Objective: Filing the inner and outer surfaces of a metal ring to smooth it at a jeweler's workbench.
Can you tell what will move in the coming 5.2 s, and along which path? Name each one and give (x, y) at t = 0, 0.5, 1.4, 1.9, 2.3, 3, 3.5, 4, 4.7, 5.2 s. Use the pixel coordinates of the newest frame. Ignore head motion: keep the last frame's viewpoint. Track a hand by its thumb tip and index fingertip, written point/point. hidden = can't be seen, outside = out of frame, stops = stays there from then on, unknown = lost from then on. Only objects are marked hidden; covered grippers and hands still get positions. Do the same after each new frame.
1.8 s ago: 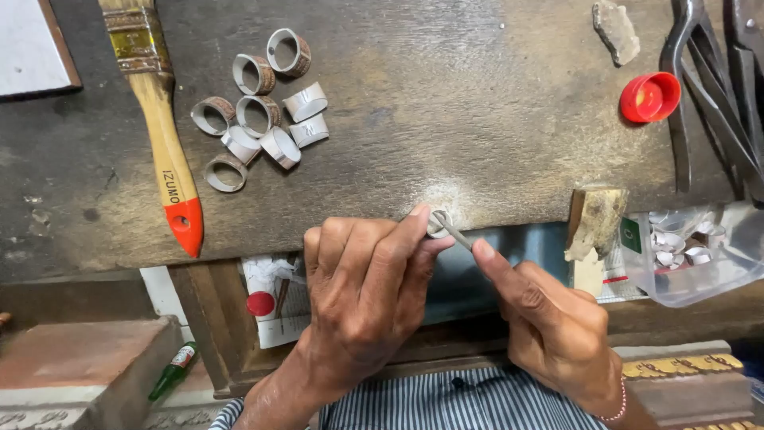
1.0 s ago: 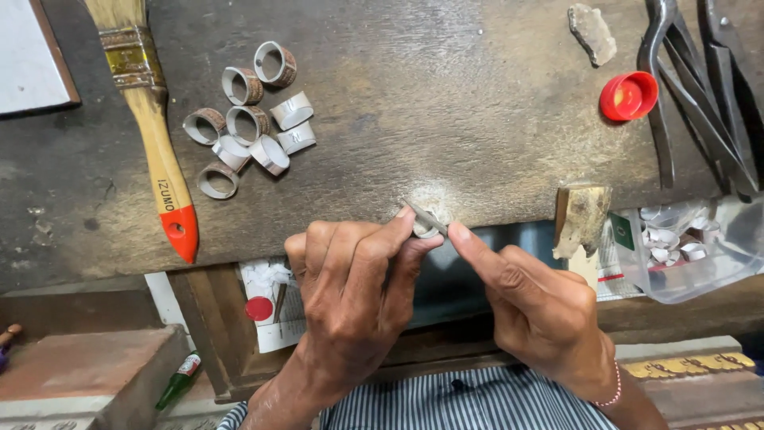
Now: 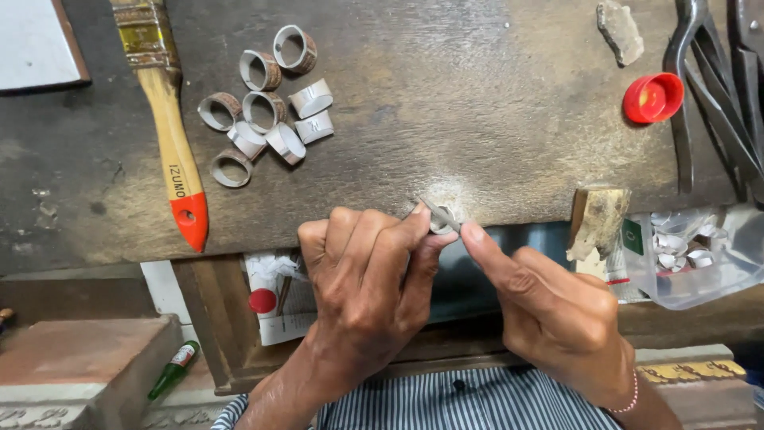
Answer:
slim metal hand file: (443, 217) (459, 229) (451, 217) (463, 207) (457, 223) (452, 228) (453, 227) (451, 226) (413, 199) (416, 191)
right hand: (509, 259)/(472, 236) (518, 273)/(491, 239) (508, 265)/(483, 231) (526, 257)/(505, 226) (510, 276)/(492, 234) (504, 273)/(483, 240) (510, 274)/(488, 244) (504, 273)/(485, 240) (488, 245)/(459, 217) (493, 241)/(459, 213)

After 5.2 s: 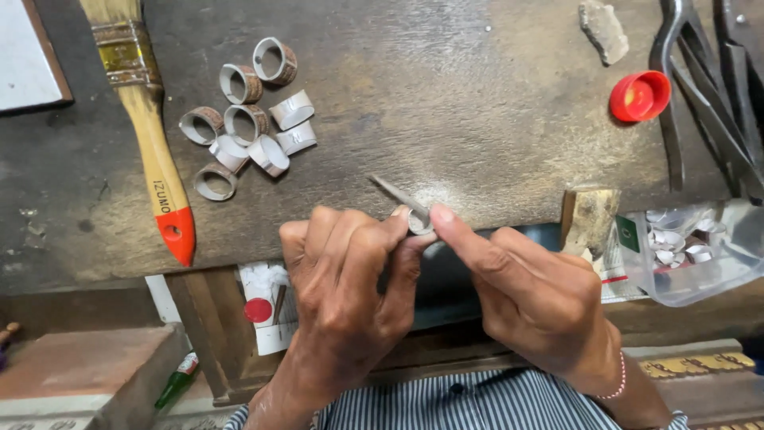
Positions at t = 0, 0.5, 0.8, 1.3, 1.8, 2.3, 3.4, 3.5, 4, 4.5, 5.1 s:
slim metal hand file: (401, 196) (403, 202) (424, 215) (429, 218) (418, 216) (411, 207) (418, 210) (438, 227) (437, 229) (437, 225) (406, 198)
right hand: (480, 243)/(444, 217) (481, 245)/(445, 218) (494, 263)/(459, 238) (493, 265)/(464, 239) (484, 259)/(455, 234) (488, 249)/(450, 226) (487, 257)/(458, 229) (496, 270)/(474, 237) (494, 274)/(470, 242) (504, 271)/(473, 242) (476, 242)/(448, 217)

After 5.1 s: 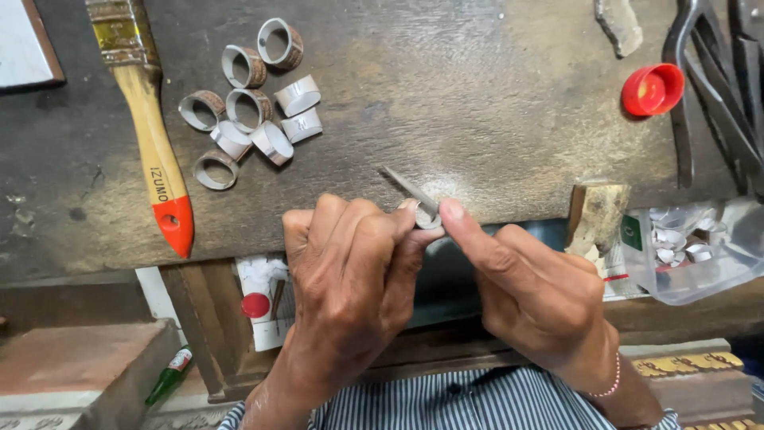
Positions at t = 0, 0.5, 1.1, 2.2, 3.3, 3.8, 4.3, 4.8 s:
slim metal hand file: (412, 190) (416, 203) (420, 205) (442, 224) (429, 210) (427, 201) (421, 198) (416, 190)
right hand: (482, 236)/(455, 210) (488, 254)/(456, 219) (491, 253)/(463, 224) (506, 273)/(480, 243) (500, 259)/(469, 233) (496, 255)/(467, 225) (490, 251)/(463, 222) (492, 242)/(460, 215)

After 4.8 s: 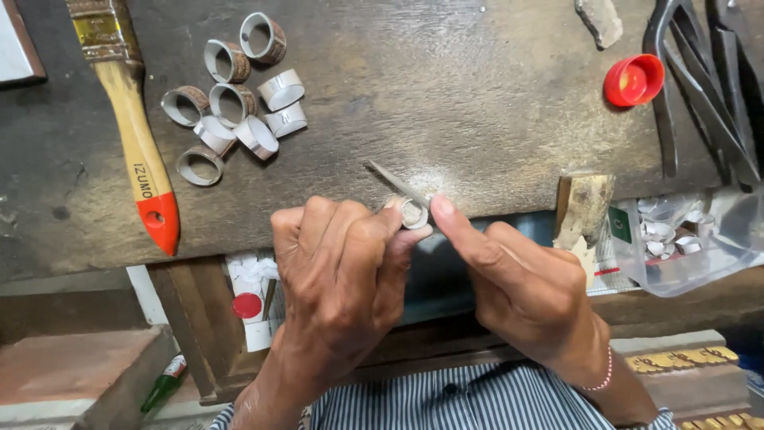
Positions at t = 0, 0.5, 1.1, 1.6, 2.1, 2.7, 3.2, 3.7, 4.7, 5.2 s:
small silver ring: (413, 214) (415, 215) (413, 215) (415, 219) (413, 217) (443, 261) (470, 269) (463, 266) (466, 257) (469, 261)
slim metal hand file: (400, 184) (399, 184) (404, 186) (397, 191) (415, 207) (457, 245) (486, 250) (480, 262) (465, 264) (479, 260)
left hand: (415, 231)/(397, 221) (416, 231)/(398, 223) (412, 236)/(393, 233) (408, 238)/(393, 231) (411, 231)/(393, 230) (447, 290)/(415, 269) (460, 299)/(461, 265) (462, 293)/(462, 270) (464, 295)/(478, 241) (461, 292)/(479, 241)
right hand: (476, 235)/(443, 208) (474, 235)/(443, 209) (474, 243)/(449, 211) (476, 243)/(443, 216) (481, 264)/(455, 233) (468, 268)/(473, 236) (480, 285)/(498, 255) (478, 288)/(492, 259) (481, 271)/(487, 261) (486, 276)/(491, 261)

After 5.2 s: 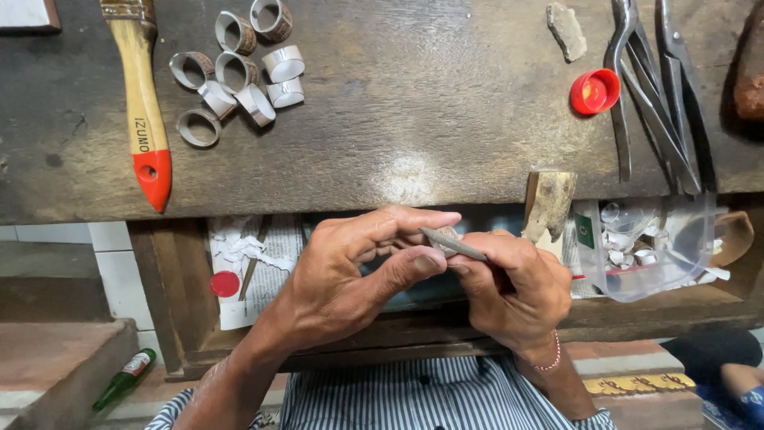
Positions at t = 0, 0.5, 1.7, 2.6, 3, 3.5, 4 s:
small silver ring: (444, 240) (440, 241) (394, 176) (402, 186) stops
slim metal hand file: (454, 244) (480, 234) (433, 173) (404, 180) (414, 197) (396, 172) (410, 197)
left hand: (435, 261)/(454, 220) (425, 243)/(452, 227) (407, 191)/(377, 165) (406, 199)/(389, 179) (409, 199)/(387, 180) (402, 205)/(389, 185) (403, 200)/(387, 184)
right hand: (459, 258)/(465, 246) (486, 258)/(476, 236) (476, 232)/(465, 194) (457, 235)/(435, 202) (467, 262)/(447, 221) (456, 228)/(428, 197) (460, 262)/(439, 221)

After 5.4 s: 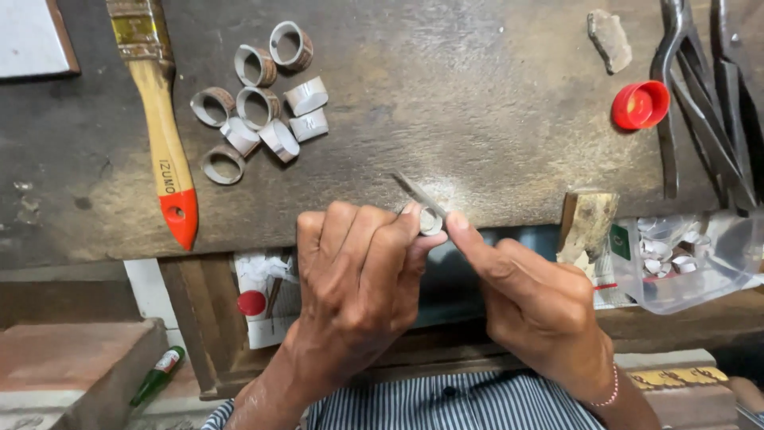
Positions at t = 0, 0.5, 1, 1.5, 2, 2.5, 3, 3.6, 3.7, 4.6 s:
slim metal hand file: (421, 196) (439, 210) (421, 203) (437, 220) (422, 196) (439, 199) (424, 198) (425, 194) (441, 214) (436, 218)
right hand: (484, 254)/(455, 224) (492, 283)/(473, 247) (474, 258)/(458, 226) (496, 278)/(473, 248) (486, 262)/(461, 229) (500, 256)/(480, 218) (479, 258)/(460, 225) (485, 259)/(463, 226) (500, 273)/(473, 247) (495, 282)/(470, 252)

